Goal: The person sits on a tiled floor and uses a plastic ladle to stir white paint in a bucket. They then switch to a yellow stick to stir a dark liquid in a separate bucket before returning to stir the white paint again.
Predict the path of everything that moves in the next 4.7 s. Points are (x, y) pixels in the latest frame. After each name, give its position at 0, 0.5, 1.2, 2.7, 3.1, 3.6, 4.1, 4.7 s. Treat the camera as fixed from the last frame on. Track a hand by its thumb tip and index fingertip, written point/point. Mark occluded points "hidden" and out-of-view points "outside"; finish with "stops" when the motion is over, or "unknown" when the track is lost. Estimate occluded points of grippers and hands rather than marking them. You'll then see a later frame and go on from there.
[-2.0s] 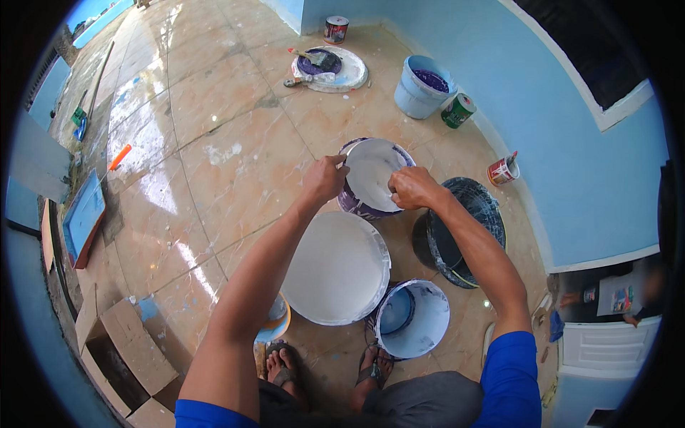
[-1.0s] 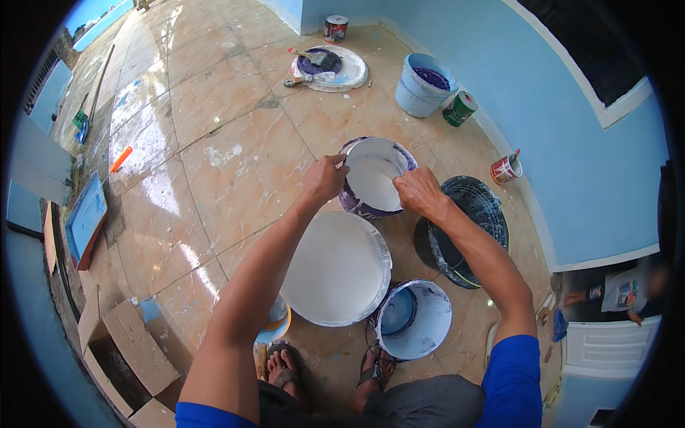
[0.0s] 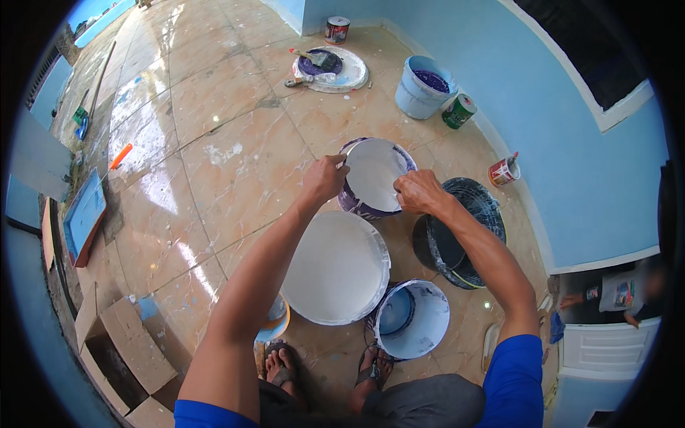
white slotted plastic ladle with blue handle: (397, 194) (387, 170) (385, 170) (394, 184) (382, 171) (385, 193) (400, 171) (382, 175)
right hand: (404, 195)/(407, 194) (396, 176)/(400, 177) (391, 175)/(397, 175) (401, 185)/(403, 185) (390, 173)/(394, 173) (395, 189)/(395, 188) (419, 174)/(421, 170) (384, 178)/(391, 177)

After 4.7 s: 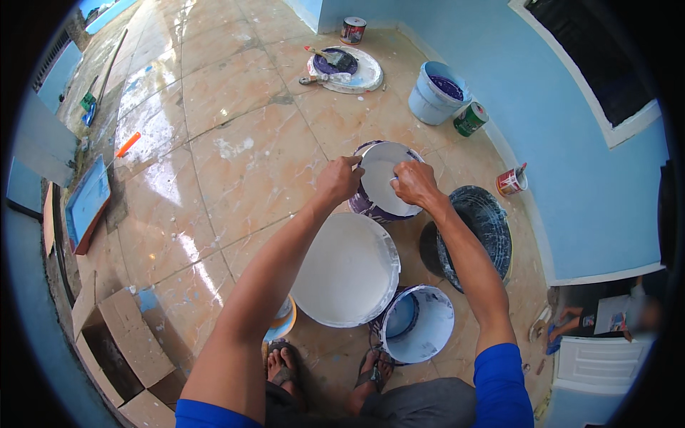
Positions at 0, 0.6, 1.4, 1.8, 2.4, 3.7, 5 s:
white slotted plastic ladle with blue handle: (393, 179) (395, 202) (399, 201) (393, 180) (402, 201) (407, 168) (393, 191)
right hand: (395, 182)/(402, 181) (407, 201)/(406, 199) (407, 199)/(408, 199) (406, 182)/(408, 180) (407, 202)/(407, 200) (423, 178)/(425, 176) (408, 194)/(409, 193)

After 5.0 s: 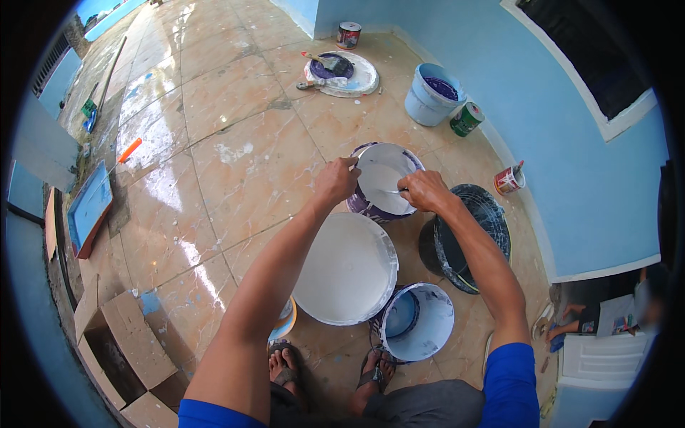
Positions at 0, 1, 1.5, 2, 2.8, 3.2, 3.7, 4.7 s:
white slotted plastic ladle with blue handle: (392, 192) (398, 198) (416, 177) (423, 174) (421, 170) (426, 169) (403, 183) (408, 172)
right hand: (406, 195)/(407, 193) (420, 195)/(417, 200) (450, 191)/(445, 194) (455, 193)/(451, 192) (453, 190)/(451, 188) (457, 190)/(455, 187) (404, 185)/(409, 187) (431, 182)/(433, 183)

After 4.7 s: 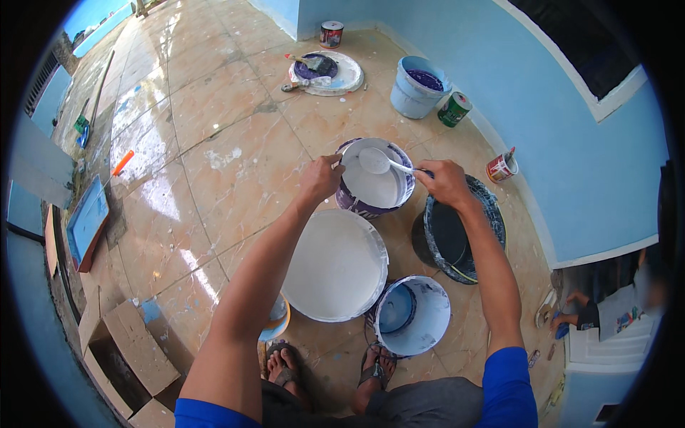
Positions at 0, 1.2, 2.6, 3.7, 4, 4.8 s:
white slotted plastic ladle with blue handle: (394, 165) (400, 180) (384, 170) (395, 195) (379, 177) (391, 189)
right hand: (418, 173)/(420, 175) (404, 178)/(407, 175) (408, 176)/(414, 174) (402, 187)/(405, 184) (404, 177)/(411, 173) (407, 188)/(413, 183)

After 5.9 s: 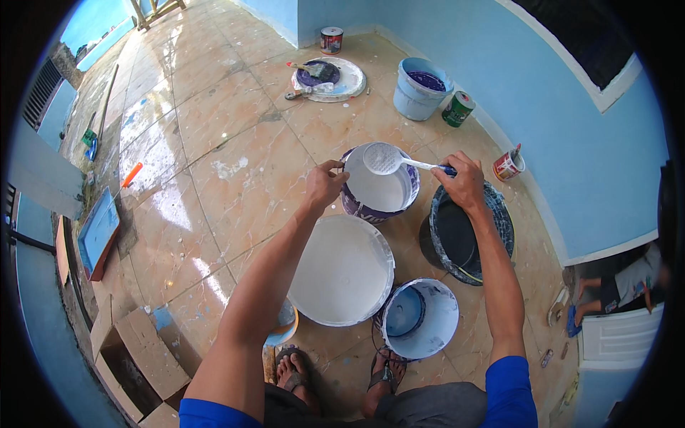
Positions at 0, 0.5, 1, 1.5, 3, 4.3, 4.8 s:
white slotted plastic ladle with blue handle: (406, 162) (405, 164) (388, 176) (390, 196) (389, 177) (397, 171) (384, 183)
right hand: (435, 171)/(444, 168) (433, 172)/(441, 168) (393, 174)/(398, 170) (393, 198)/(398, 190) (418, 173)/(424, 168) (402, 174)/(404, 177) (389, 185)/(393, 179)

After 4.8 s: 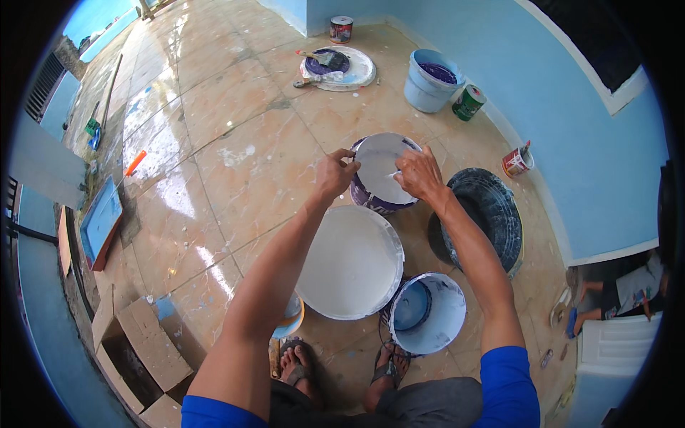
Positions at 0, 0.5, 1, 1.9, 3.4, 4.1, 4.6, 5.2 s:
white slotted plastic ladle with blue handle: (394, 174) (409, 159) (398, 188) (409, 184) (406, 161) (405, 165) (400, 173) (396, 174)
right hand: (399, 177)/(403, 171) (414, 159)/(414, 160) (405, 184)/(407, 182) (419, 176)/(419, 176) (408, 161)/(411, 164) (407, 163)/(409, 162) (403, 171)/(406, 170) (401, 173)/(405, 169)

